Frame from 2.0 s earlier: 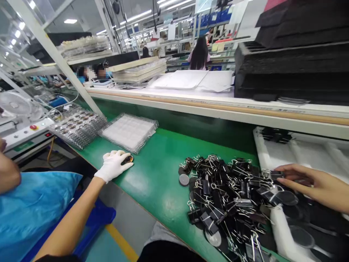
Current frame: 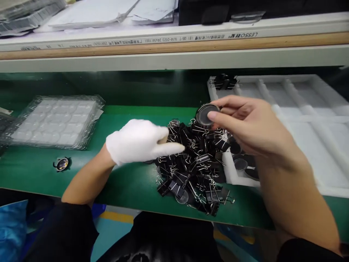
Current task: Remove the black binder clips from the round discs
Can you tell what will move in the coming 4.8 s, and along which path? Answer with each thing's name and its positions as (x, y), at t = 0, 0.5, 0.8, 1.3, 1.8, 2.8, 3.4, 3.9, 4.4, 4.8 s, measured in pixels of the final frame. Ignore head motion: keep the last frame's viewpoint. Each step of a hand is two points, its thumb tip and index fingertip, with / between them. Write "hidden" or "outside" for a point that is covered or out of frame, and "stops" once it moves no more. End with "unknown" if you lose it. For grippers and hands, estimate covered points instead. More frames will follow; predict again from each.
round watch case: (207, 115) (200, 131) (195, 135) (207, 114) (202, 107) (201, 131) (197, 143) (206, 132) (208, 134) (197, 124)
dark round disc: (207, 115) (200, 132) (195, 135) (208, 113) (202, 107) (201, 131) (197, 142) (206, 131) (209, 132) (197, 122)
black binder clip: hidden (177, 124) (187, 124) (184, 121) (187, 113) hidden hidden hidden hidden (212, 128)
black binder clip: hidden hidden hidden hidden hidden (180, 127) (181, 132) (192, 129) (195, 132) (184, 125)
left hand: (183, 150)/(161, 144) (170, 118)/(157, 134) (180, 134)/(156, 139) (181, 133)/(160, 136) (183, 124)/(169, 135) (177, 116)/(171, 122) (181, 139)/(158, 140) (182, 132)/(164, 139) (185, 137)/(170, 140) (186, 122)/(174, 139)
right hand: (201, 118)/(202, 112) (199, 129)/(195, 125) (192, 136)/(190, 128) (205, 113)/(202, 109) (200, 107)/(198, 103) (196, 128)/(189, 123) (192, 146)/(188, 142) (196, 141)/(199, 136) (199, 141)/(198, 138) (195, 135)/(192, 110)

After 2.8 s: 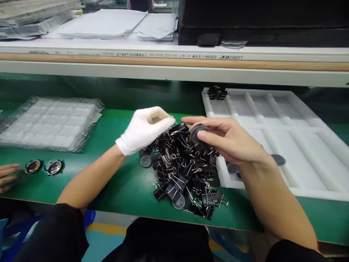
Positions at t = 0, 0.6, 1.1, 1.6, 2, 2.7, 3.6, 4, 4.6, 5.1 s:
round watch case: (198, 135) (194, 146) (203, 136) (204, 138) (194, 129) (232, 95) (218, 95) hidden hidden hidden
round watch case: (55, 167) (55, 167) (55, 167) (55, 167) (55, 167) (55, 167) (55, 167) (55, 167) (52, 171) (141, 153)
dark round disc: (198, 135) (195, 144) (203, 135) (205, 136) (195, 127) (232, 94) (218, 94) hidden hidden hidden
black binder clip: (179, 131) (180, 136) (190, 133) (192, 136) (183, 129) hidden hidden hidden hidden hidden
left hand: (176, 121)/(171, 126) (179, 142)/(158, 143) (181, 135)/(164, 141) (183, 140)/(169, 143) (184, 127)/(173, 142) (148, 104)/(152, 110) (146, 105)/(151, 110) (116, 145)/(119, 139) (66, 172)/(60, 167) (146, 159)/(140, 146)
right hand: (194, 132)/(187, 127) (190, 148)/(186, 145) (194, 144)/(196, 140) (196, 144)/(195, 142) (192, 139)/(190, 116) (226, 100)/(228, 95) (228, 107)/(232, 103) unknown

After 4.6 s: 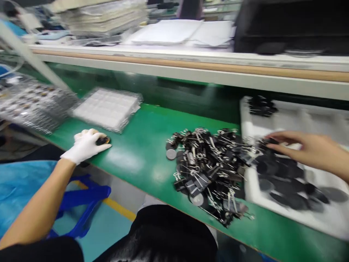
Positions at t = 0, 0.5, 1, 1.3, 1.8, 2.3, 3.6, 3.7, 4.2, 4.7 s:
round watch case: (103, 140) (173, 143) (210, 125) (219, 126) (223, 128) (265, 118) (264, 109) (261, 110) (254, 112) (273, 110)
dark round disc: hidden hidden hidden (295, 131) (223, 129) (263, 120) (262, 110) (259, 111) (253, 113) (274, 110)
black binder clip: hidden hidden hidden hidden hidden hidden (235, 113) (236, 113) (238, 115) (264, 121)
left hand: (111, 144)/(107, 139) (175, 149)/(173, 136) (212, 136)/(212, 120) (219, 136)/(222, 120) (228, 139)/(223, 123) (214, 145)/(208, 144) (222, 118)/(204, 126) (223, 119)/(208, 128) (229, 119)/(212, 129) (213, 142)/(215, 138)

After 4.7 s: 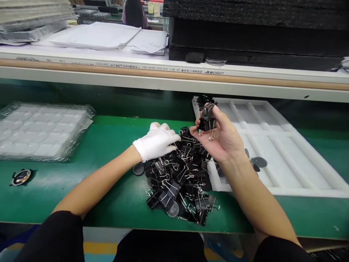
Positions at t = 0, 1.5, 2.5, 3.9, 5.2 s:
round watch case: (209, 114) (204, 125) (191, 129) (187, 133) (200, 132)
dark round disc: (210, 113) (204, 125) (191, 127) (188, 132) (200, 131)
black binder clip: (206, 124) (203, 137) (192, 137) hidden hidden
black binder clip: hidden (191, 114) (182, 118) (180, 119) (190, 133)
left hand: (176, 147)/(177, 142) (186, 127)/(187, 120) (171, 131)/(175, 122) (177, 125)/(164, 133) (184, 128)/(176, 147)
right hand: (210, 105)/(205, 109) (203, 120)/(199, 120) (191, 120)/(187, 122) (187, 132)/(183, 126) (197, 133)/(192, 134)

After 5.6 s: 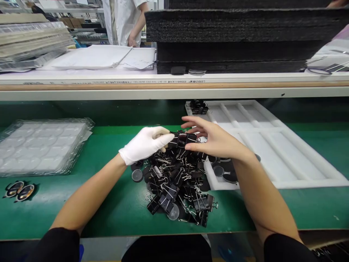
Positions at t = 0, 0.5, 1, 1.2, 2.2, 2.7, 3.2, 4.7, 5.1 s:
round watch case: (184, 138) (184, 137) (210, 109) (207, 110) hidden hidden hidden hidden hidden
round watch case: (26, 192) (26, 192) (26, 192) (26, 192) (26, 192) (25, 197) (85, 169) (172, 130) (179, 128)
dark round disc: (184, 137) (184, 135) (210, 108) (207, 109) hidden hidden hidden hidden hidden
dark round disc: hidden hidden hidden hidden (210, 137) (209, 134) (207, 128) (173, 131) (180, 128)
left hand: (175, 135)/(171, 139) (176, 139)/(175, 141) (146, 116)/(148, 122) (141, 118)/(144, 125) (116, 145)/(122, 144) (38, 198)/(28, 197) (83, 178)/(84, 179) (170, 130)/(171, 123) (158, 165)/(160, 154)
right hand: (184, 146)/(180, 119) (179, 144)/(178, 142) (209, 114)/(208, 111) (205, 114)/(205, 111) (207, 141)/(210, 135) unknown

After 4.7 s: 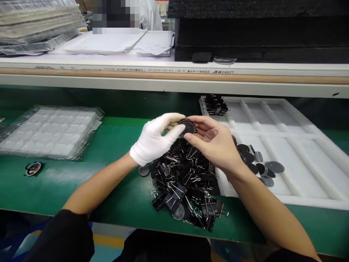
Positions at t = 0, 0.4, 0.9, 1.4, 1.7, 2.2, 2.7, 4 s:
round watch case: (187, 128) (196, 126) (209, 126) (191, 135) (190, 149) (195, 131) (153, 128) (145, 134)
dark round disc: (188, 129) (196, 127) (210, 126) (192, 136) (191, 148) (196, 130) (153, 128) (145, 134)
black binder clip: hidden hidden hidden (183, 129) (179, 143) (148, 122) (136, 135) (141, 135)
left hand: (185, 128)/(185, 120) (167, 163)/(169, 151) (179, 129)/(174, 133) (180, 124)/(172, 136) (178, 149)/(155, 146) (148, 121)/(138, 135) (135, 108)/(132, 118) (129, 117)/(129, 121)
right hand: (183, 136)/(189, 122) (193, 128)/(196, 122) (205, 127)/(206, 118) (189, 139)/(189, 128) (185, 153)/(183, 146) (191, 129)/(191, 123) (150, 131)/(148, 126) (144, 141)/(141, 132)

